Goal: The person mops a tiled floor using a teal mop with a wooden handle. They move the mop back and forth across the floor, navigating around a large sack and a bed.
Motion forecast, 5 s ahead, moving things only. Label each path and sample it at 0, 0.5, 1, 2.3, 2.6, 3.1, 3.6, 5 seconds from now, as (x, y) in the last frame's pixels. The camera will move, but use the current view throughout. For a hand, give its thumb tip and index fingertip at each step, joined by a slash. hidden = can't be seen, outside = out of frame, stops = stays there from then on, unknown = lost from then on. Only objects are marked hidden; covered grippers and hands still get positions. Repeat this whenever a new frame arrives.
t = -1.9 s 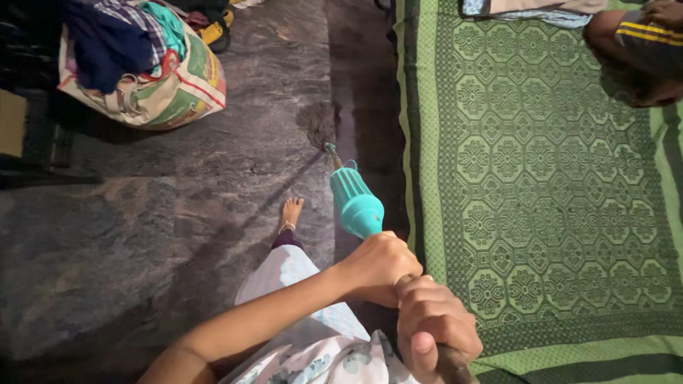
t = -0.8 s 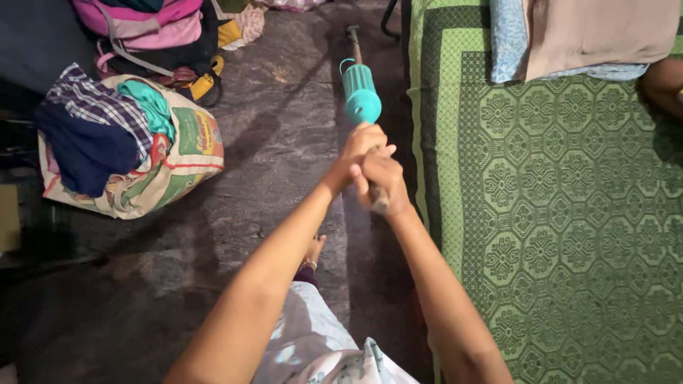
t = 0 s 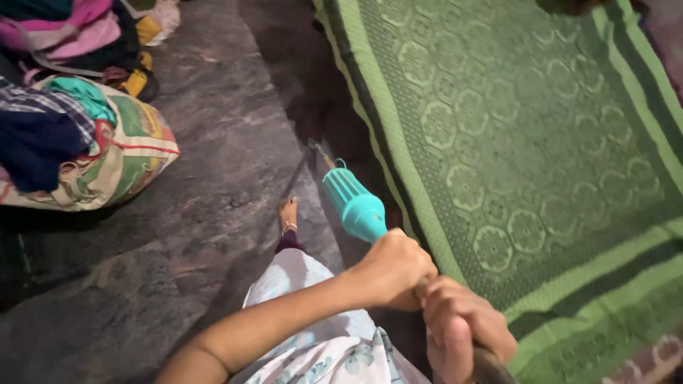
teal mop with wooden handle: (363, 217) (376, 252) (305, 161) (287, 340) outside (263, 326) (279, 216) outside
left hand: (423, 299)/(422, 285) (421, 337)/(423, 323) (356, 227)/(338, 230) outside outside outside/(262, 382) (279, 274)/(267, 264) outside
right hand: (458, 320)/(453, 336) outside (305, 249)/(324, 261) outside outside outside (206, 286)/(213, 292) outside

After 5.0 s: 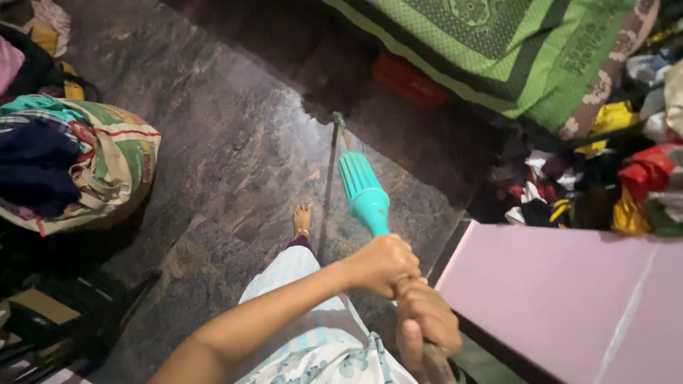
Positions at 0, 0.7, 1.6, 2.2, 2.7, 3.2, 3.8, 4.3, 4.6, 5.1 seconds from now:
teal mop with wooden handle: (369, 204) (341, 95) outside (436, 310) (442, 194) outside outside outside (520, 264) (506, 312)
left hand: (409, 292)/(407, 282) (360, 155)/(347, 154) outside outside (448, 243)/(431, 238) outside outside outside (503, 308)/(497, 299) (494, 367)/(480, 349)
right hand: (406, 322)/(408, 329) (316, 166)/(329, 173) outside outside (405, 252)/(417, 270) outside outside outside (488, 313)/(489, 332) (470, 380)/outside

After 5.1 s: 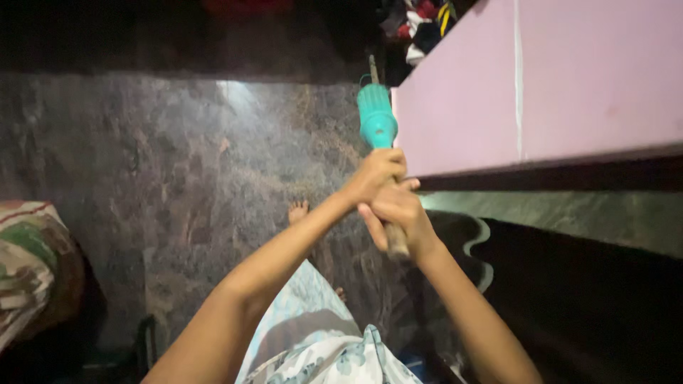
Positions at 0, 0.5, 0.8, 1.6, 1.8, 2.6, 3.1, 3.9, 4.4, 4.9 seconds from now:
teal mop with wooden handle: (378, 126) outside outside (411, 185) (391, 156) outside outside (263, 196) (303, 205) (499, 252)
left hand: (411, 186)/(394, 179) outside outside (467, 254)/(477, 238) (444, 206)/(436, 200) outside outside (357, 180)/(344, 185) (384, 191)/(375, 195) (576, 254)/(612, 234)
right hand: (365, 207)/(379, 219) outside outside (493, 281)/(491, 281) (429, 231)/(425, 231) outside outside (362, 219)/(365, 227) (404, 225)/(407, 232) outside

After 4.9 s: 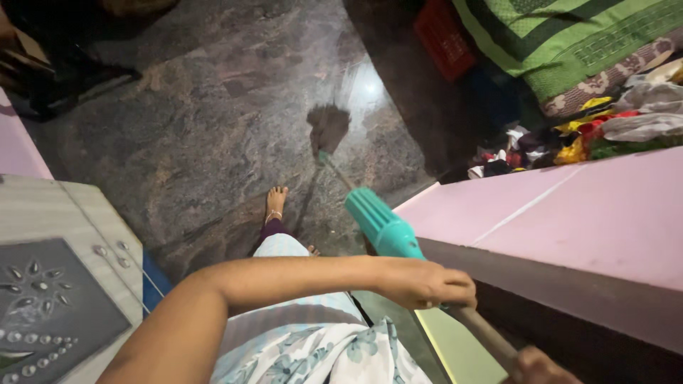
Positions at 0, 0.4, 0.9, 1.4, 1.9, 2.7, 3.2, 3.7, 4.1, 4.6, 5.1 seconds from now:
teal mop with wooden handle: (395, 238) (381, 234) (348, 103) outside (339, 16) (350, 9) outside outside outside outside outside
left hand: (432, 304)/(470, 307) (429, 303)/(453, 301) (408, 147)/(409, 132) (365, 32)/(360, 27) (395, 65)/(389, 60) (403, 55)/(389, 66) outside outside outside outside outside
right hand: (566, 363)/(532, 369) (546, 349)/(526, 360) (517, 172)/(514, 193) outside/(389, 15) (447, 30)/(453, 52) (484, 24)/(470, 50) outside outside outside outside outside

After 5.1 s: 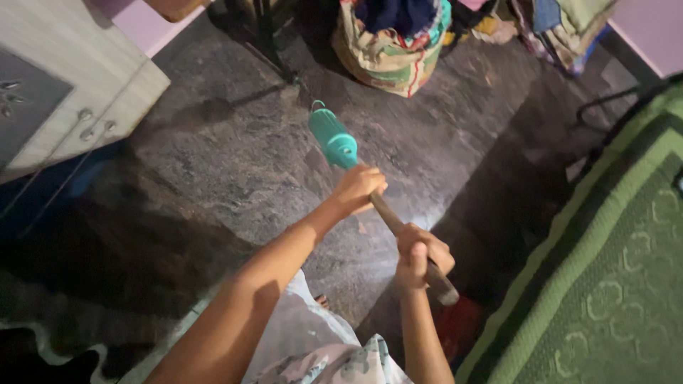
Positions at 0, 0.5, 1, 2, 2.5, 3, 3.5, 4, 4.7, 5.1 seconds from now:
teal mop with wooden handle: (340, 149) (324, 134) (426, 271) (332, 167) (272, 103) (413, 180) (514, 221) (490, 208) (302, 94) (333, 116)
left hand: (385, 187)/(376, 189) (367, 165)/(352, 167) (473, 267)/(460, 275) (385, 189)/(378, 188) (325, 129)/(311, 130) (459, 174)/(436, 186) (573, 211)/(541, 216) (545, 193)/(533, 205) (356, 108)/(351, 108) (385, 129)/(382, 129)
right hand: (421, 247)/(410, 256) (361, 215)/(371, 229) outside (446, 262)/(439, 246) (337, 170)/(349, 168) (533, 235)/(538, 231) outside/(674, 258) (681, 267)/(651, 242) (362, 127)/(358, 124) (406, 140)/(399, 136)

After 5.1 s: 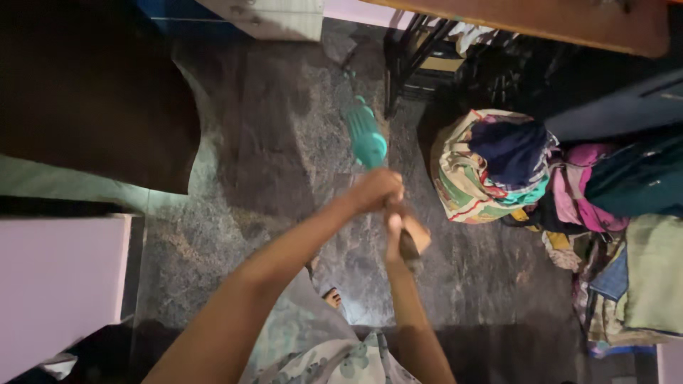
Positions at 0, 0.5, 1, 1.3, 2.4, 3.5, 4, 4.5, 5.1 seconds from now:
teal mop with wooden handle: (369, 148) (404, 316) (375, 264) (357, 183) (378, 321) (244, 116) (256, 167) (374, 277) (311, 219)
left hand: (395, 201)/(393, 199) outside/(464, 376) (426, 327)/(426, 319) (410, 243)/(406, 238) (458, 370)/(453, 358) (311, 148)/(303, 145) (324, 199)/(321, 197) (463, 301)/(459, 291) (399, 235)/(394, 228)
right hand: (393, 213)/(393, 208) outside outside (424, 271)/(418, 279) outside (300, 159)/(299, 159) (314, 228)/(308, 215) (528, 361)/(511, 353) (428, 272)/(425, 269)

